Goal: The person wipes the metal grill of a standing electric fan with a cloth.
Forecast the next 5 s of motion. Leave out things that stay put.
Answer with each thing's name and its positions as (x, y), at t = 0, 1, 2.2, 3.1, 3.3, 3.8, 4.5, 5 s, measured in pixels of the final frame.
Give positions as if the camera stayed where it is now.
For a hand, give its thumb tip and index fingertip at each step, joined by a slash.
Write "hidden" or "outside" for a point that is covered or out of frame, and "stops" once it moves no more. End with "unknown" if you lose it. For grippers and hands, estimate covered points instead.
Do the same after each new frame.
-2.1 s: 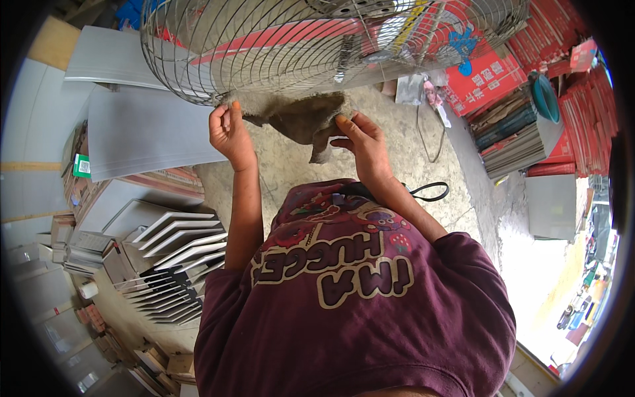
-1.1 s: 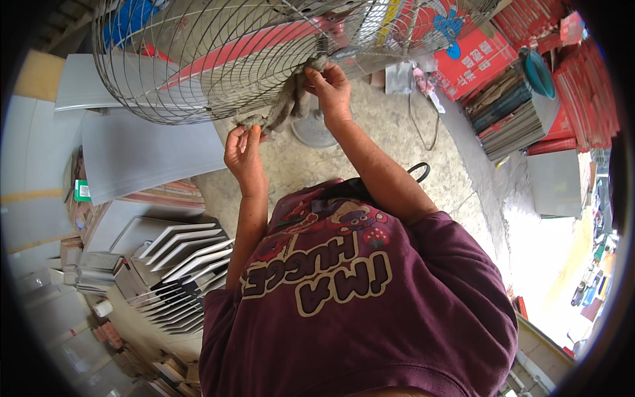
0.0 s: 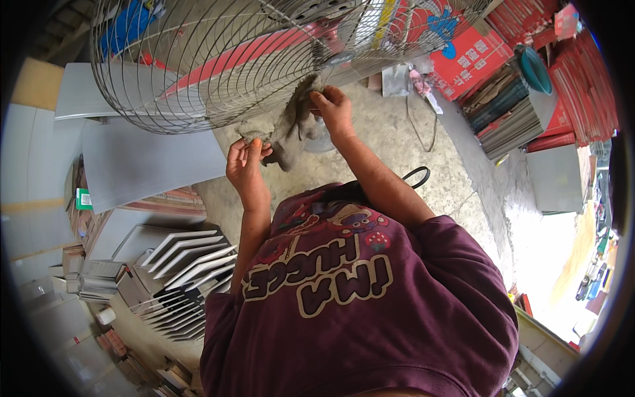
grey-brown cleaning cloth: (290, 127) (271, 119) (245, 126) (240, 131) (235, 131) (241, 129) (273, 114) (281, 106)
left hand: (255, 141)/(251, 140) (231, 135)/(228, 135) (188, 145)/(189, 144) (194, 147)/(194, 149) (187, 150)/(187, 151) (196, 143)/(196, 144) (225, 118)/(221, 125) (238, 106)/(236, 108)
right hand: (312, 92)/(315, 90) (306, 80)/(309, 80) (284, 93)/(287, 94) (284, 95)/(285, 97) (273, 93)/(274, 96) (287, 94)/(288, 96) (330, 92)/(331, 93) (347, 87)/(345, 89)

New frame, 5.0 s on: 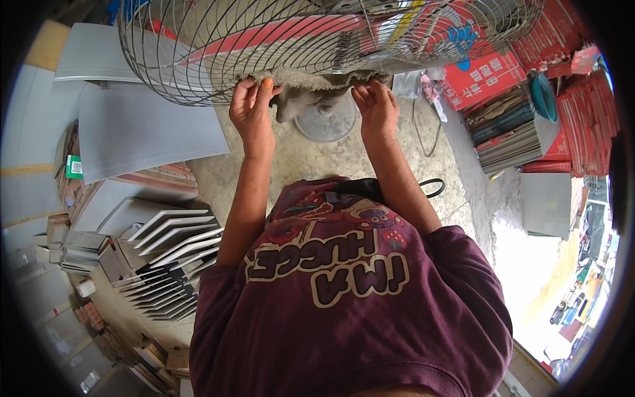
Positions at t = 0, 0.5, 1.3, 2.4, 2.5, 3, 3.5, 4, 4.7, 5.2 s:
grey-brown cleaning cloth: (310, 91) (315, 95) (318, 97) (317, 102) (316, 102) (316, 101) (316, 105) (319, 98) (306, 98) (317, 109)
left hand: (267, 83)/(263, 85) (273, 89)/(265, 82) (281, 84)/(276, 83) (278, 86)/(271, 82) (279, 88)/(272, 82) (285, 90)/(278, 83) (290, 93)/(283, 86) (283, 87)/(275, 80) (269, 88)/(265, 86) (289, 96)/(284, 91)
right hand: (377, 83)/(374, 85) (376, 87)/(373, 88) (375, 88)/(373, 89) (363, 92)/(360, 92) (358, 92)/(357, 91) (353, 92)/(353, 92) (355, 95)/(354, 96) (358, 95)/(357, 97) (350, 95)/(349, 95) (344, 104)/(344, 104)

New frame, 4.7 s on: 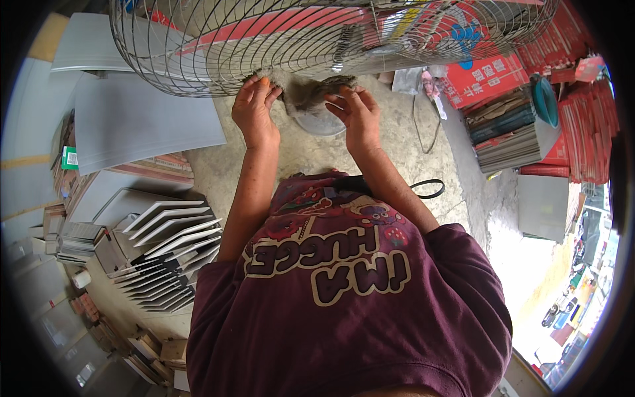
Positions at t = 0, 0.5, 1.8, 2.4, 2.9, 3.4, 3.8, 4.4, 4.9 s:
grey-brown cleaning cloth: (303, 91) (313, 103) (252, 101) (244, 105) (244, 108) (244, 110) (241, 110) (233, 109) (228, 116)
left hand: (265, 81)/(261, 78) (285, 89)/(281, 84) (226, 116)/(221, 113) (222, 116)/(218, 112) (221, 118)/(217, 115) (219, 121)/(215, 117) (217, 124)/(212, 120) (212, 123)/(209, 119) (210, 126)/(207, 122)
right hand: (348, 89)/(347, 90) (342, 99)/(341, 98) (278, 79)/(285, 77) (264, 81)/(268, 80) (270, 81)/(272, 81) (264, 84)/(267, 85) (264, 82)/(267, 83) (250, 82)/(253, 84) (239, 89)/(242, 89)

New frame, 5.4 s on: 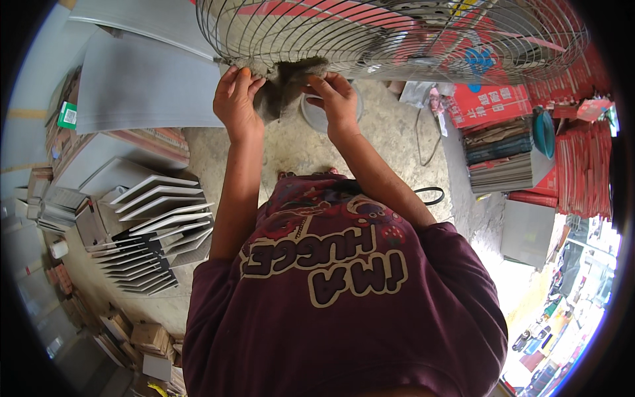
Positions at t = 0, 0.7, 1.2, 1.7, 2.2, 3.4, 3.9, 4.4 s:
grey-brown cleaning cloth: (281, 85) (300, 90) (308, 94) (304, 118) (315, 118) (319, 120) (317, 118) (315, 116)
left hand: (246, 73)/(240, 69) (254, 68)/(246, 64) (299, 97)/(294, 89) (298, 150)/(296, 129) (274, 212)/(276, 204) (273, 265)/(279, 245) (306, 227)/(307, 210) (298, 240)/(299, 223)
right hand: (315, 79)/(317, 78) (335, 97)/(335, 96) (312, 107)/(318, 98) (317, 113)/(321, 106) (327, 114)/(330, 108) (330, 115)/(332, 111) (330, 113)/(332, 108) (328, 110)/(331, 106)

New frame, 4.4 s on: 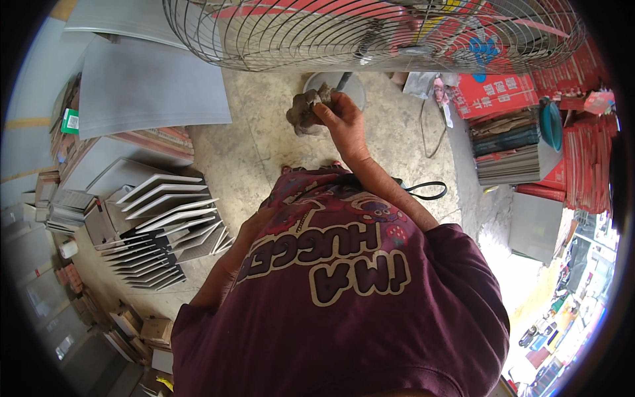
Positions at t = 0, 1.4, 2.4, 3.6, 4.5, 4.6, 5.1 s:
grey-brown cleaning cloth: (306, 111) (286, 110) (274, 91) (288, 105) (273, 102) (278, 103) (254, 97)
left hand: (290, 235)/(291, 219) (257, 99)/(256, 102) (218, 70)/(217, 70) (239, 73)/(238, 74) (224, 68)/(224, 69) (228, 69)/(228, 71) (202, 62)/(198, 61)
right hand: (319, 105)/(322, 100) (315, 101)/(312, 102) (321, 94)/(320, 96) (315, 106)/(313, 108) (310, 106)/(309, 107) (310, 107)/(308, 107) (303, 107)/(300, 107)

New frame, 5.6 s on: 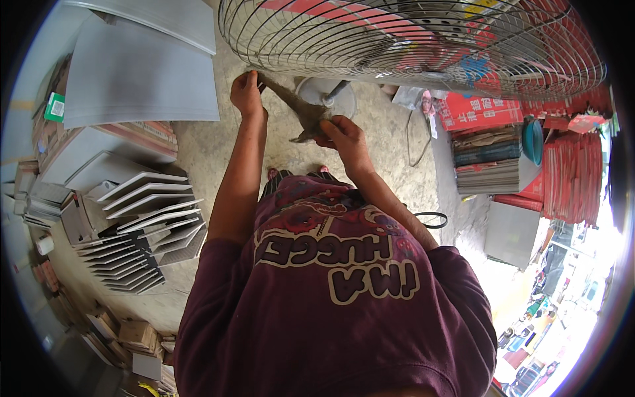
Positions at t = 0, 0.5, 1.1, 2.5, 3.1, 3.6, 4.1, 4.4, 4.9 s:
grey-brown cleaning cloth: (303, 112) (303, 116) (308, 109) (314, 109) (315, 118) (316, 111) (319, 113) stops
left hand: (252, 71)/(252, 72) (260, 70)/(257, 69) (246, 58)/(241, 57) (254, 58)/(249, 55) (272, 73)/(270, 69) (266, 64)/(264, 62) (262, 59)/(258, 56) (269, 69)/(265, 67) (277, 68)/(276, 66)
right hand: (327, 123)/(322, 124) (334, 125)/(329, 127) (342, 122)/(337, 123) (347, 129)/(341, 129) (348, 130)/(342, 131) unknown

